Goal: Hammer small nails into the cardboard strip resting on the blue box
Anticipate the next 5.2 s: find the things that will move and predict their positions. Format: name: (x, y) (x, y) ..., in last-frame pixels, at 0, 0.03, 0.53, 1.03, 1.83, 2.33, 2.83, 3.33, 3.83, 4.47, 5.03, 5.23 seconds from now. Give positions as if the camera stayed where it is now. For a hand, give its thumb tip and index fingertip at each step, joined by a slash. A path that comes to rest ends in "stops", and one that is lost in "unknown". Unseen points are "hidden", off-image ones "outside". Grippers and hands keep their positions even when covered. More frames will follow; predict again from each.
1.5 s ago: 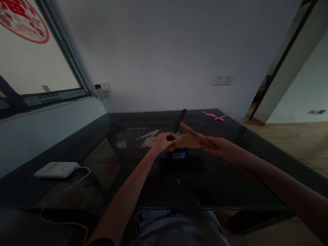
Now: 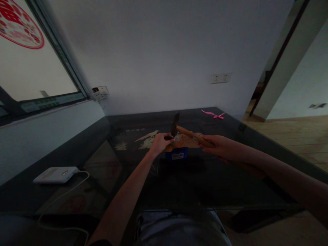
wooden-handled hammer: (203, 141) (203, 141) (203, 141) (207, 145) (210, 149) (209, 150) (209, 150) (209, 151) (208, 151) (204, 139) (205, 143) (205, 139)
small nail: hidden hidden hidden (153, 166) (152, 162) (152, 161) (153, 155) (176, 132) (176, 137) stops
left hand: (174, 141)/(173, 140) (174, 141)/(173, 140) (174, 141)/(173, 140) (159, 144)/(160, 139) (153, 164)/(153, 165) (150, 160)/(150, 161) (150, 156)/(154, 156) (175, 133)/(175, 132) (176, 138)/(176, 137) (175, 140)/(176, 138) stops
right hand: (202, 152)/(195, 144) (202, 152)/(195, 144) (202, 153)/(196, 143) (204, 156)/(200, 148) (206, 158)/(202, 149) (206, 158)/(201, 150) (206, 159)/(201, 150) (205, 159)/(201, 151) (205, 160)/(201, 152) (203, 150)/(199, 145) (204, 153)/(201, 149) (204, 151)/(200, 148)

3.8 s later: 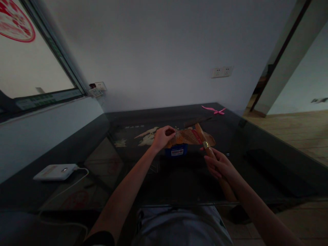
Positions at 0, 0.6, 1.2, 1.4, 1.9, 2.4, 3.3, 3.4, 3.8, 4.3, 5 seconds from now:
wooden-handled hammer: (208, 147) (203, 135) (204, 139) (205, 135) (204, 140) (205, 136) (211, 144) (212, 146) (214, 151) stops
left hand: (175, 134)/(175, 133) (175, 136)/(175, 135) (175, 137)/(175, 136) (175, 137)/(175, 136) (175, 137)/(175, 136) (175, 137)/(175, 136) (175, 138)/(175, 130) (173, 137)/(173, 128) (144, 151)/(145, 150) (149, 164)/(151, 163) (146, 159)/(148, 158)
right hand: (204, 156)/(200, 148) (202, 146)/(198, 141) (203, 149)/(200, 145) (203, 148)/(200, 144) (204, 149)/(200, 144) (204, 149)/(199, 143) (209, 156)/(205, 147) (210, 158)/(205, 149) (209, 162)/(205, 153) stops

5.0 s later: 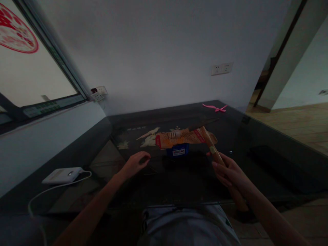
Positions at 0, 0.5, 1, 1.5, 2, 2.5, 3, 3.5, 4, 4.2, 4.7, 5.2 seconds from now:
wooden-handled hammer: (214, 152) (214, 151) (215, 151) (208, 142) (206, 138) (207, 136) (208, 131) (207, 136) (207, 139) (212, 137) (220, 153) (221, 156)
small nail: (150, 160) (166, 154) (178, 129) (177, 134) stops
left hand: (148, 160)/(150, 159) (164, 150)/(164, 149) (178, 130)/(178, 126) (177, 133)/(179, 128) (179, 135)/(177, 128) (180, 136)/(178, 135) (180, 136)/(178, 135) (179, 136)/(178, 135) (179, 136)/(178, 135) (180, 136)/(178, 135) (163, 135)/(164, 130) (170, 162)/(172, 162)
right hand: (212, 162)/(206, 153) (211, 162)/(207, 152) (211, 161)/(207, 151) (203, 151)/(201, 145) (205, 150)/(201, 144) (206, 147)/(206, 144) (206, 144)/(205, 141) (206, 148)/(202, 143) (207, 150)/(201, 143) (211, 151)/(204, 142) (217, 165)/(212, 154) (218, 168)/(213, 158)

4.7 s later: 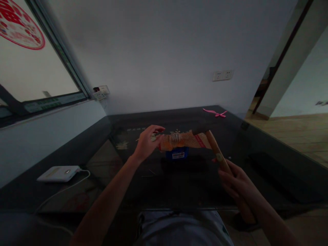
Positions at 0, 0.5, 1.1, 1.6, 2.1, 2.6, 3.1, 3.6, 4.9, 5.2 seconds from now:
wooden-handled hammer: (220, 158) (221, 161) (221, 161) (220, 160) (220, 160) (218, 150) (212, 140) (212, 136) (222, 141) (227, 149)
small nail: hidden hidden (176, 162) (182, 140) (181, 135) stops
left hand: (164, 137)/(165, 132) (169, 165)/(171, 165) (175, 169)/(175, 169) (182, 140)/(183, 138) (181, 134)/(180, 133) (181, 137)/(180, 136) (181, 138)/(180, 137) (182, 138)/(181, 137) (182, 139)/(181, 137) (166, 134)/(166, 128)
right hand: (217, 170)/(212, 158) (217, 173)/(212, 163) (218, 173)/(212, 162) (218, 172)/(212, 163) (217, 171)/(211, 161) (215, 161)/(211, 153) (207, 148)/(208, 146) (209, 148)/(208, 145) (219, 152)/(216, 148) (225, 162)/(220, 152)

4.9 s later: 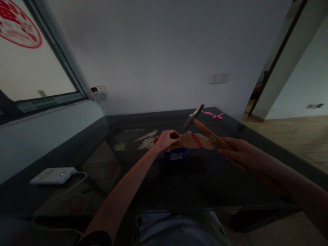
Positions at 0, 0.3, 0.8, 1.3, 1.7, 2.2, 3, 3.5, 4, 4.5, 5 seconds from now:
wooden-handled hammer: (219, 141) (224, 150) (232, 167) (231, 167) (229, 166) (226, 166) (223, 165) (222, 165) (218, 141) (214, 142) (214, 143)
small nail: hidden hidden hidden (151, 164) (163, 164) (175, 154) (182, 133) (182, 136) (182, 138) stops
left hand: (180, 140)/(180, 138) (164, 135)/(164, 129) (149, 172)/(151, 171) (149, 166)/(151, 166) (159, 165)/(160, 163) (172, 151)/(174, 149) (182, 135)/(183, 132) (181, 137)/(183, 134) (182, 138)/(181, 137) stops
right hand: (216, 152)/(213, 148) (222, 162)/(217, 152) (228, 180)/(223, 169) (228, 179)/(222, 169) (226, 179)/(220, 170) (223, 177)/(217, 168) (220, 177)/(215, 166) (221, 177)/(215, 167) (214, 153)/(210, 147) (212, 152)/(210, 148) (211, 153)/(209, 149)

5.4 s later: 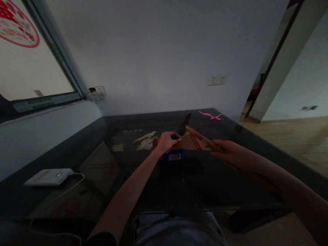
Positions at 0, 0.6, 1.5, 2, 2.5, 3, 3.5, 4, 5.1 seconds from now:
wooden-handled hammer: (212, 146) (229, 163) (224, 167) (225, 165) (223, 164) (222, 163) (217, 151) (212, 140) (212, 143)
small nail: hidden hidden (152, 169) (165, 156) (186, 134) (183, 136) (182, 137) stops
left hand: (180, 140)/(179, 138) (136, 157)/(136, 156) (145, 171)/(147, 171) (164, 151)/(164, 149) (186, 134)/(186, 132) (183, 136)/(184, 135) (182, 138)/(183, 135) (182, 139)/(181, 138) (182, 140)/(181, 138)
right hand: (209, 156)/(207, 151) (227, 177)/(222, 166) (222, 179)/(217, 169) (224, 178)/(218, 168) (222, 176)/(216, 166) (220, 176)/(214, 166) (216, 165)/(212, 154) (211, 152)/(210, 149) (212, 154)/(210, 150)

